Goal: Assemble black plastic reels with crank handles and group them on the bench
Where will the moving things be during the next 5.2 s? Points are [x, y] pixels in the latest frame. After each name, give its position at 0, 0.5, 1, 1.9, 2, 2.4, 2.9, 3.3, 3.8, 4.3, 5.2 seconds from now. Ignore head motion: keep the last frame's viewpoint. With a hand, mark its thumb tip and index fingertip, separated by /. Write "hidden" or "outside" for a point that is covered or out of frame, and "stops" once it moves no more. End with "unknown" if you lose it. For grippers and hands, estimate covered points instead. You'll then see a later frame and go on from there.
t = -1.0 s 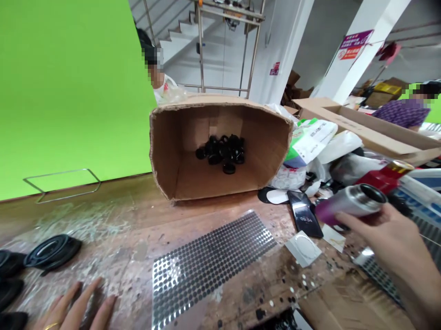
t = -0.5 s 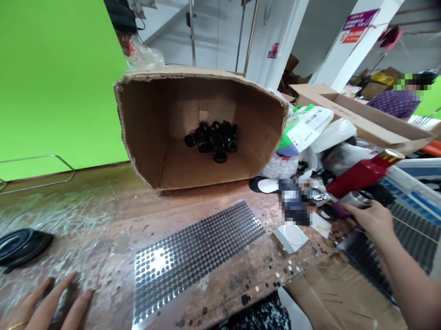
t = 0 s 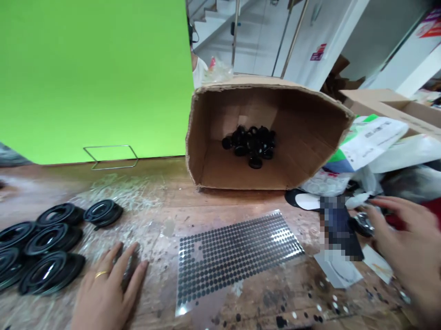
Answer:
small white box with ring picture: [339, 268] [339, 268] [339, 268] [339, 268] [339, 268] [339, 266] [308, 247] [311, 251] stops
black plastic reel with crank: [255, 161] [254, 162] [183, 246] [138, 295] [139, 296] [136, 288] [144, 301] [148, 308] outside [165, 325] outside
left hand: [143, 265]/[137, 245] [141, 269]/[135, 249] [161, 279]/[157, 239] [126, 280]/[145, 277] [128, 280]/[145, 275] [129, 276]/[147, 275] [127, 290]/[140, 291] [97, 310]/[151, 295] [119, 293]/[150, 307] [150, 275]/[172, 294] [174, 285]/[187, 319]
right hand: [367, 213]/[371, 206] [251, 155]/[254, 153] [183, 233]/[190, 229] [262, 263]/[264, 235] [297, 262]/[307, 235] [330, 267]/[342, 247] [301, 246]/[308, 228] [224, 274]/[225, 278] [217, 259]/[215, 265] [196, 275]/[196, 283] [186, 316]/[186, 326]

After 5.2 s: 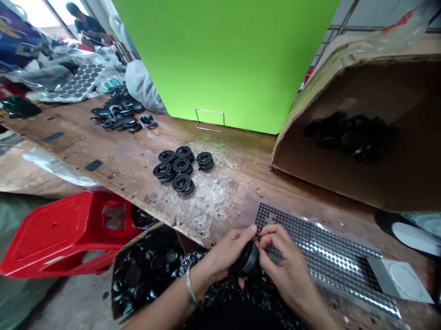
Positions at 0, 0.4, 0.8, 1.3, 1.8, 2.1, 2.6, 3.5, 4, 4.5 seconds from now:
black plastic reel with crank: [249, 258] [246, 254] [240, 252] [239, 254] [231, 231] [234, 230] [242, 235] [246, 231] [219, 221] [221, 228]
left hand: [258, 225]/[260, 250] [250, 220]/[256, 240] [247, 221]/[252, 237] [245, 221]/[253, 240] [224, 203]/[238, 220] [224, 204]/[238, 219] [234, 212]/[244, 225] [259, 254]/[255, 221] [207, 199]/[221, 210] [209, 201]/[221, 217]
right hand: [261, 248]/[262, 253] [263, 253]/[253, 247] [261, 258]/[247, 242] [254, 269]/[245, 246] [276, 218]/[273, 222] [276, 218]/[274, 221] [261, 230]/[258, 233] [258, 228]/[258, 206] [269, 224]/[266, 227] [270, 224]/[268, 227]

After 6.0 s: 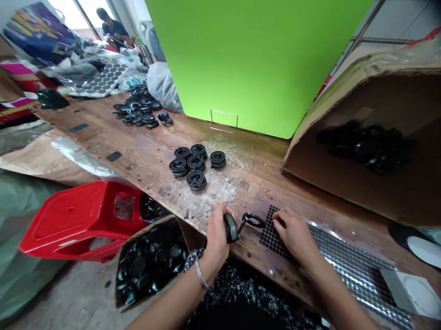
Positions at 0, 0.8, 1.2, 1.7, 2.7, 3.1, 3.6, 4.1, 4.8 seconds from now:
black plastic reel with crank: [234, 227] [240, 231] [239, 234] [230, 231] [220, 225] [219, 227] [219, 223] [219, 218] [174, 179]
left hand: [224, 201]/[234, 220] [231, 203]/[241, 226] [231, 206]/[240, 227] [228, 203]/[232, 225] [228, 228]/[231, 213] [236, 231]/[233, 211] [232, 222]/[227, 201] [227, 223]/[219, 205] [193, 189]/[177, 177]
right hand: [276, 219]/[273, 222] [257, 223]/[254, 224] [259, 229]/[253, 229] [259, 237]/[250, 221] [215, 225]/[219, 210] [212, 202]/[213, 200] [212, 197]/[214, 187] [237, 199]/[233, 190] [338, 186]/[339, 179]

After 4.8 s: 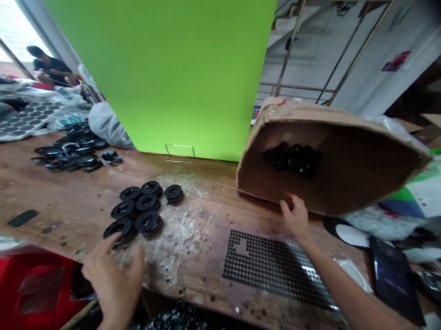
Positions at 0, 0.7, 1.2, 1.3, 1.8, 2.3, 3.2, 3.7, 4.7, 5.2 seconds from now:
black plastic reel with crank: hidden [282, 165] [264, 201] [255, 221] [208, 283] [196, 271] [210, 282] [216, 281] [219, 285] [214, 281]
left hand: [142, 241]/[120, 231] [216, 258]/[220, 251] [218, 257]/[220, 252] [216, 257]/[217, 251] [197, 263]/[205, 264] [182, 247]/[200, 254] [205, 242]/[219, 261] [212, 242]/[227, 260] [217, 245]/[228, 265] [211, 242]/[225, 258]
right hand: [282, 201]/[283, 194] [273, 169]/[276, 163] [268, 203]/[267, 195] [260, 225]/[257, 214] [228, 306]/[223, 287] [244, 256]/[241, 260] [238, 260]/[238, 266] [228, 264]/[227, 269] [232, 268]/[231, 276] [232, 275]/[222, 259]

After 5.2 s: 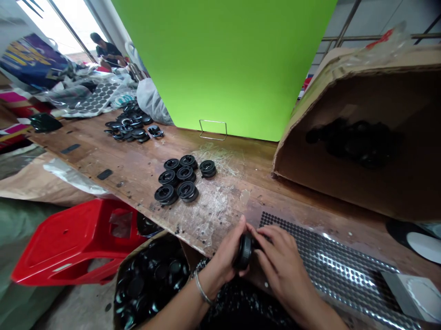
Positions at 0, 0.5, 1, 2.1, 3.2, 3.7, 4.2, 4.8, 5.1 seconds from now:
black plastic reel with crank: [245, 251] [231, 238] [235, 238] [240, 241] [228, 225] [226, 231] [237, 242] [233, 238] [228, 234]
left hand: [243, 216]/[256, 233] [223, 208]/[238, 226] [226, 210]/[239, 226] [230, 210]/[246, 225] [219, 204]/[227, 220] [216, 208]/[226, 222] [229, 215]/[237, 233] [225, 214]/[233, 230] [221, 212]/[228, 227]
right hand: [264, 251]/[254, 234] [272, 237]/[269, 240] [271, 237]/[269, 242] [262, 239]/[266, 213] [272, 239]/[269, 244] [270, 245]/[267, 249] [253, 250]/[248, 255] [254, 267]/[239, 252] [281, 248]/[277, 243]

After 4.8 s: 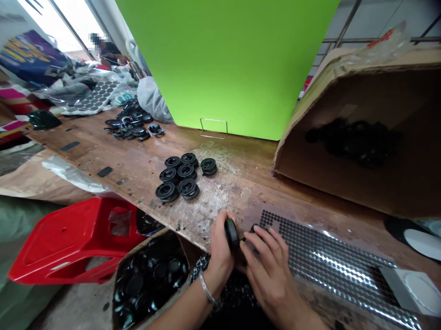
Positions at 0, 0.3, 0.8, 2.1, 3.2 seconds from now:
black plastic reel with crank: [234, 234] [229, 229] [232, 227] [226, 232] [206, 224]
left hand: [226, 210]/[234, 226] [222, 208]/[229, 223] [225, 207]/[232, 222] [225, 208]/[229, 222] [232, 242]/[231, 214]
right hand: [254, 261]/[240, 246] [282, 243]/[277, 238] [278, 235]/[277, 239] [269, 233]/[261, 214] [224, 216]/[216, 195]

